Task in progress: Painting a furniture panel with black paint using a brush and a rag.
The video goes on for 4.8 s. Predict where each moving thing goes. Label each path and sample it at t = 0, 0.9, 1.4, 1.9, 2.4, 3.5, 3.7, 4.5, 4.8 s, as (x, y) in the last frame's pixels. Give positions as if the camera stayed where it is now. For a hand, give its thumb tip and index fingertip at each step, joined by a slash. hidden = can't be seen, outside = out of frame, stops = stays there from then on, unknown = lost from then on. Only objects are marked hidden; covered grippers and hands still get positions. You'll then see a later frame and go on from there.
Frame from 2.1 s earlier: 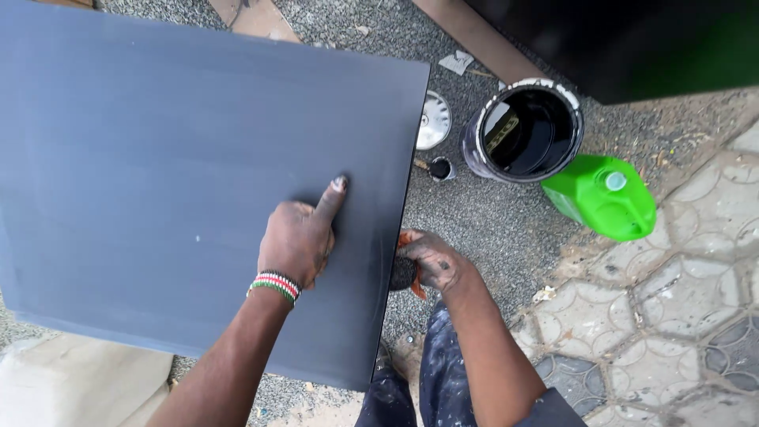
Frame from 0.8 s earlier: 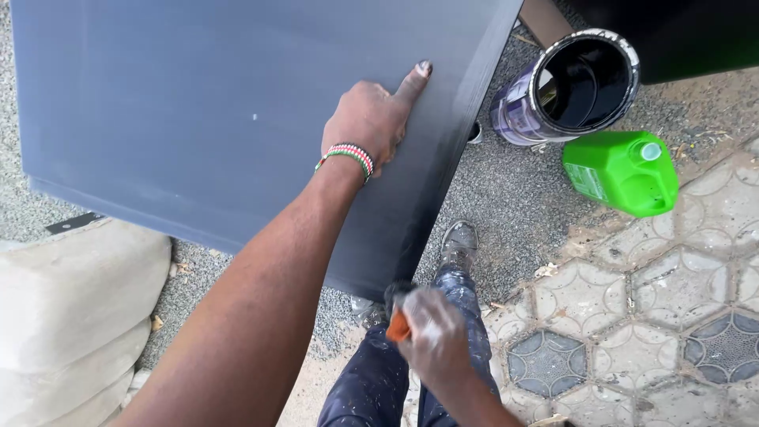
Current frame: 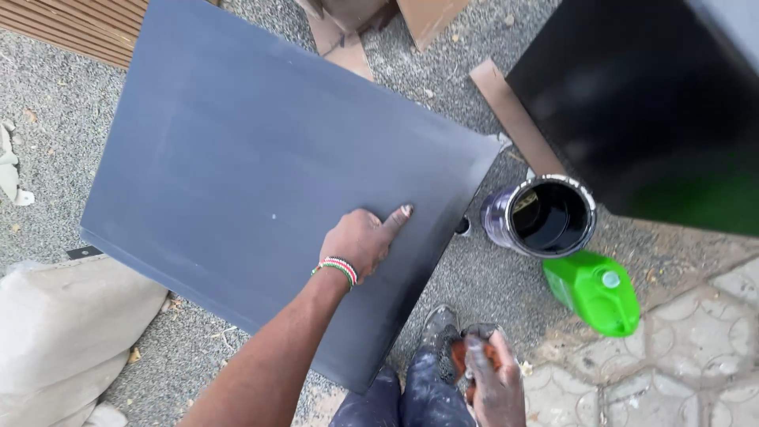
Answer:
large dark grey furniture panel: (279, 190) (226, 161) (281, 191) (289, 166) (297, 149) (340, 137) (325, 165) (320, 191) (334, 186)
orange rag with black paint-soaked pad: (471, 359) (411, 237) (429, 95) (478, 279) (486, 294) (413, 176) (383, 182) (390, 180) (395, 200)
left hand: (410, 205)/(378, 256) (294, 163)/(282, 188) (165, 69)/(134, 104) outside/(296, 2) (409, 31)/(389, 11) (434, 179)/(430, 174) (406, 183)/(401, 176) (402, 186)/(398, 192) (409, 210)/(397, 220)
right hand: (475, 339)/(475, 342) (412, 254)/(415, 210) (417, 102)/(423, 105) (464, 267)/(458, 285) (487, 297)/(492, 283) (431, 156)/(445, 163) (424, 220)/(437, 221) (494, 235)/(504, 218) (476, 190)/(484, 167)

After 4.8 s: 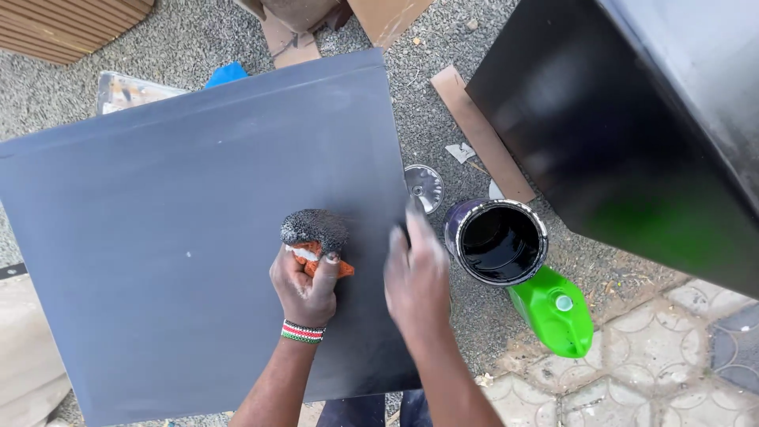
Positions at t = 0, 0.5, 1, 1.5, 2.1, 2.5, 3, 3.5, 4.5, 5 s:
large dark grey furniture panel: (213, 249) (249, 244) (290, 234) (290, 234) (217, 220) (217, 202) (263, 193) (257, 209) (229, 200) (223, 198)
orange rag with black paint-soaked pad: (315, 241) (324, 232) (531, 205) (316, 173) (324, 180) (328, 177) (322, 165) (314, 171) (335, 175) (339, 177)
folded grey sandpaper sheet: outside outside outside (503, 252) (403, 205) (404, 222) (413, 290) (405, 235) (390, 132) (371, 60)
left hand: (329, 253)/(320, 261) (342, 245)/(333, 251) (551, 224)/(553, 213) (340, 189)/(322, 195) (340, 193)/(313, 186) (339, 186)/(317, 185) (338, 181)/(317, 189) (328, 190)/(300, 171) (341, 188)/(316, 174) (346, 193)/(320, 177)
right hand: (400, 233)/(412, 204) (446, 323)/(444, 309) (666, 107)/outside (544, 268)/(543, 258) (409, 226)/(411, 215) (411, 245)/(413, 224) (429, 313)/(434, 279) (408, 253)/(415, 248) (385, 120)/(388, 134) (365, 74)/(380, 101)

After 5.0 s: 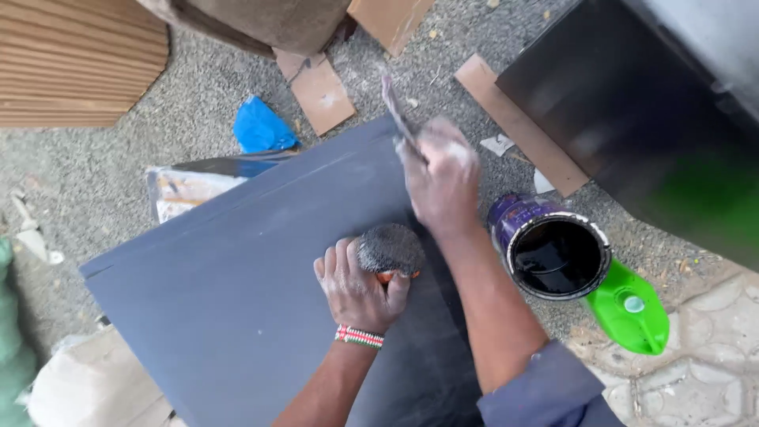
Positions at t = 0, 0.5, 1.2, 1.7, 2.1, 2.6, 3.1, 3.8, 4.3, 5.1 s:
large dark grey furniture panel: (291, 308) (303, 298) (319, 303) (327, 314) (319, 303) (324, 314) (311, 326) (262, 339) (236, 337) (192, 333)
orange rag with black paint-soaked pad: (390, 253) (387, 254) (375, 248) (362, 242) (351, 229) (361, 237) (362, 235) (375, 237) (379, 235) (369, 251)
folded grey sandpaper sheet: (400, 115) (420, 155) (503, 322) (528, 377) (516, 341) (534, 392) (511, 377) (444, 273) (303, 90) (268, 163)
left hand: (400, 271)/(371, 253) (400, 269)/(372, 258) (393, 255)/(362, 251) (382, 254)/(343, 238) (370, 243)/(323, 228) (381, 246)/(341, 244) (381, 248)/(346, 252) (394, 247)/(351, 245) (394, 250)/(358, 238) (378, 267)/(350, 237)
right hand: (401, 154)/(420, 175) (420, 187)/(435, 202) (488, 343)/(493, 334) (510, 383)/(512, 378) (494, 355)/(498, 354) (518, 405)/(519, 402) (515, 407)/(511, 388) (475, 296)/(475, 294) (384, 83)/(375, 85) (347, 135)/(348, 129)

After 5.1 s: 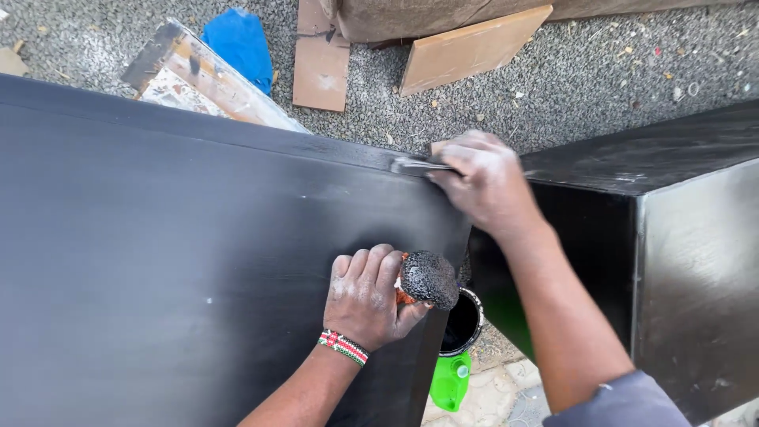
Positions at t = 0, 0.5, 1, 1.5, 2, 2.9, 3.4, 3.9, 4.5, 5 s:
large dark grey furniture panel: (219, 285) (208, 285) (241, 297) (305, 312) (314, 315) (298, 290) (362, 333) (357, 334) (387, 333) (387, 333)
orange rag with black paint-soaked pad: (426, 280) (422, 282) (413, 277) (410, 321) (477, 408) (469, 420) outside (413, 426) (449, 402) (425, 407)
folded grey sandpaper sheet: (423, 166) (406, 176) (505, 291) (723, 336) (723, 336) hidden hidden hidden hidden hidden
left hand: (435, 299)/(404, 257) (428, 299)/(400, 258) (416, 298)/(389, 259) (417, 345)/(411, 345) outside outside (475, 315)/(477, 309) (479, 273)/(464, 256) (397, 345)/(446, 320) (389, 391)/(429, 364)
right hand: (442, 172)/(452, 171) (439, 172)/(431, 160) (502, 269)/(507, 265) (562, 382)/(542, 386) (482, 422)/(471, 397) outside/(476, 409) outside outside/(428, 421) (456, 414)/(458, 392) (433, 407)/(422, 388)

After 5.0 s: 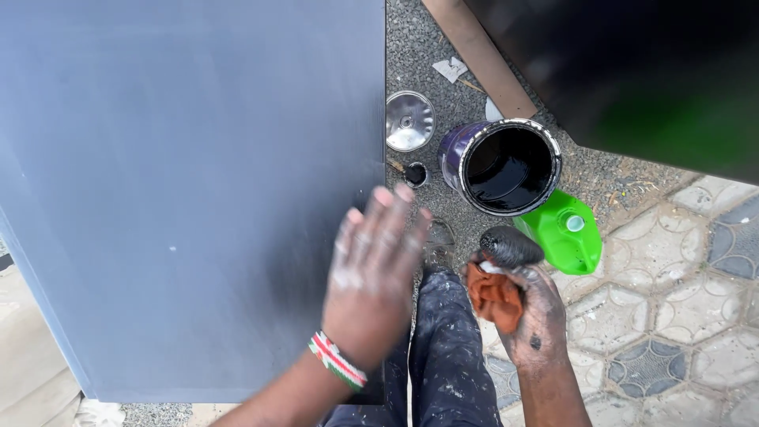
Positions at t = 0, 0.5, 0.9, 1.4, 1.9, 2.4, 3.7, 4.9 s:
large dark grey furniture panel: (202, 196) (225, 210) (220, 204) (215, 202) (217, 216) (231, 196) (207, 199) (207, 199)
orange rag with black paint-soaked pad: (503, 270) (508, 284) (499, 282) (479, 296) (456, 322) (467, 314) (489, 213) (336, 277)
folded grey sandpaper sheet: hidden hidden hidden hidden hidden hidden (720, 135) (473, 415)
left hand: (400, 262)/(426, 210) (390, 265)/(376, 220) (397, 132)/(384, 81) (396, 312)/(387, 318) (399, 397)/(397, 386) (406, 402)/(410, 385) (514, 195)/(501, 166) (362, 288)/(360, 288)
right hand: (510, 267)/(493, 251) (522, 281)/(521, 264) (512, 274)/(510, 269) (488, 290)/(485, 274) (463, 336)/(455, 299) (472, 320)/(468, 295) (675, 149)/(729, 110) (471, 343)/(481, 322)

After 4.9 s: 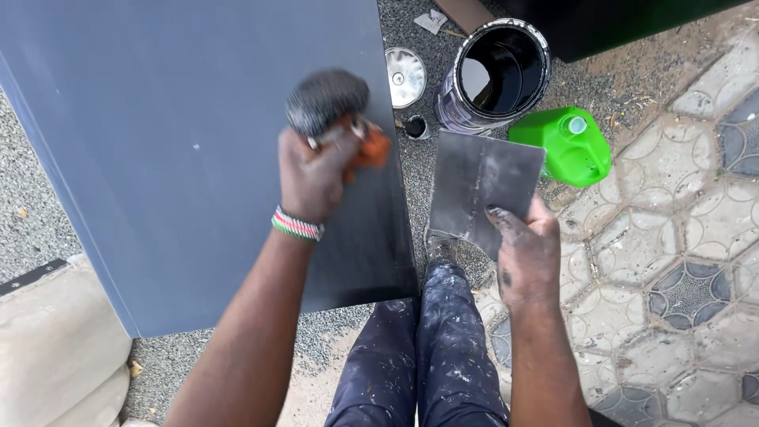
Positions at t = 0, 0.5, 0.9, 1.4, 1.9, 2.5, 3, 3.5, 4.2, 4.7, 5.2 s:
large dark grey furniture panel: (219, 136) (209, 134) (213, 125) (218, 121) (214, 119) (202, 112) (207, 119) (209, 119) (221, 133) (220, 121) (204, 111)
orange rag with black paint-soaked pad: (336, 116) (312, 57) (318, 55) (322, 52) (317, 53) (327, 62) (331, 62) (332, 54) (329, 59) (335, 60) (315, 40)
folded grey sandpaper sheet: (484, 192) (412, 229) (415, 186) (420, 309) (412, 253) (400, 141) (413, 199) (413, 233) (423, 285) (420, 257) outside
left hand: (362, 123)/(360, 130) (334, 62)/(329, 75) (337, 65)/(330, 87) (343, 62)/(332, 91) (343, 62)/(339, 78) (345, 67)/(336, 79) (349, 71)/(338, 75) (351, 61)/(337, 79) (347, 64)/(335, 84) (352, 67)/(331, 100) (332, 40)/(324, 60)
right hand: (482, 206)/(488, 189) (413, 256)/(412, 248) (417, 221)/(406, 239) (434, 304)/(428, 323) (412, 260)/(409, 257) (401, 157)/(396, 167) (410, 220)/(408, 215) (409, 240)/(416, 237) (420, 282)/(423, 284) (416, 269)/(425, 265) (395, 37)/(400, 26)

